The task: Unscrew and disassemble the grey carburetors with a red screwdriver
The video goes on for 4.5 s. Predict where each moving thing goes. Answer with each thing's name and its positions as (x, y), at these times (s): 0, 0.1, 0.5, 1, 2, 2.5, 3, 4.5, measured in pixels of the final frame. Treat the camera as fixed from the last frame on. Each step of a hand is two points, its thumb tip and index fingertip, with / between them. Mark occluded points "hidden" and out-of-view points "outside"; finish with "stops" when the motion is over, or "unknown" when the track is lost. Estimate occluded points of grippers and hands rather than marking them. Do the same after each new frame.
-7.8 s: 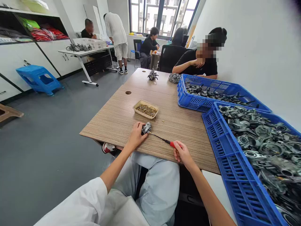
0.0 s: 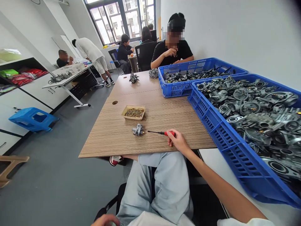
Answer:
red-handled screwdriver: (164, 133) (163, 132) (161, 132) (148, 128) (148, 128) (148, 128) (148, 128) (158, 132)
black wristwatch: hidden (103, 216) (138, 164) (161, 140) (161, 135) (162, 132) (165, 126) (180, 119)
right hand: (167, 132)/(166, 135) (165, 133)/(165, 133) (164, 137)/(164, 132) (171, 132)/(167, 132) (161, 140)/(163, 138) (161, 137)/(163, 135) (165, 130)/(167, 129) (164, 131)/(167, 139)

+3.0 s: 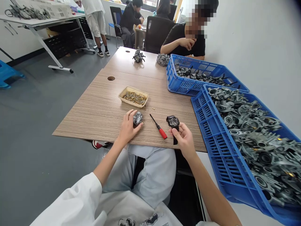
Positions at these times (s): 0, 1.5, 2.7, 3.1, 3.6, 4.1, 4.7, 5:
black wristwatch: (174, 123) (189, 120) stops
right hand: (173, 128)/(173, 126) (167, 127)/(167, 135) (163, 131)/(162, 136) (163, 131)/(162, 137) (163, 130)/(161, 136) (163, 131)/(162, 136) (163, 131)/(162, 136) (163, 131)/(163, 134)

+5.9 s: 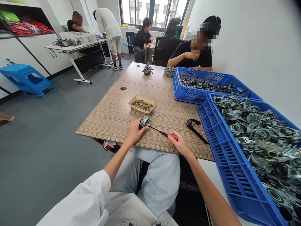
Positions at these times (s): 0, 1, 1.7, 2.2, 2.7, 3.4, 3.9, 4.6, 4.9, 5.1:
right hand: (168, 135)/(170, 138) (167, 134)/(170, 139) (168, 132)/(172, 138) (171, 132)/(173, 138) (172, 131)/(170, 138) (172, 130)/(170, 139) (169, 134)/(171, 136) stops

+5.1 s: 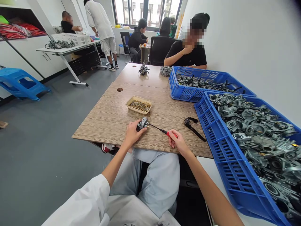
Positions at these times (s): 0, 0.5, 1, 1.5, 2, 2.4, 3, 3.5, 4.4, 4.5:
right hand: (168, 132)/(169, 136) (171, 131)/(171, 135) (174, 129)/(174, 133) (172, 132)/(170, 133) (168, 134)/(167, 134) (167, 134)/(167, 134) (166, 136)/(165, 134) (165, 136)/(165, 134) (168, 135)/(167, 136) (167, 135)/(167, 136)

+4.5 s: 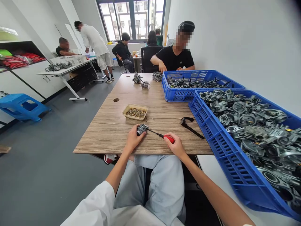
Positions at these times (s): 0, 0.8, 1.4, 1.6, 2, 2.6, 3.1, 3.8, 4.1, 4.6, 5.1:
red-handled screwdriver: (161, 136) (161, 135) (166, 132) stops
left hand: (144, 132)/(141, 126) (144, 132)/(140, 127) (146, 134)/(143, 127) (139, 125)/(139, 123) (133, 112)/(134, 112) (135, 112)/(135, 113) (135, 113)/(136, 112) (135, 114)/(136, 113) (136, 112)/(136, 113) (139, 112)/(139, 113) (145, 130)/(147, 132)
right hand: (164, 137)/(165, 139) (164, 136)/(164, 139) (171, 132)/(170, 135) stops

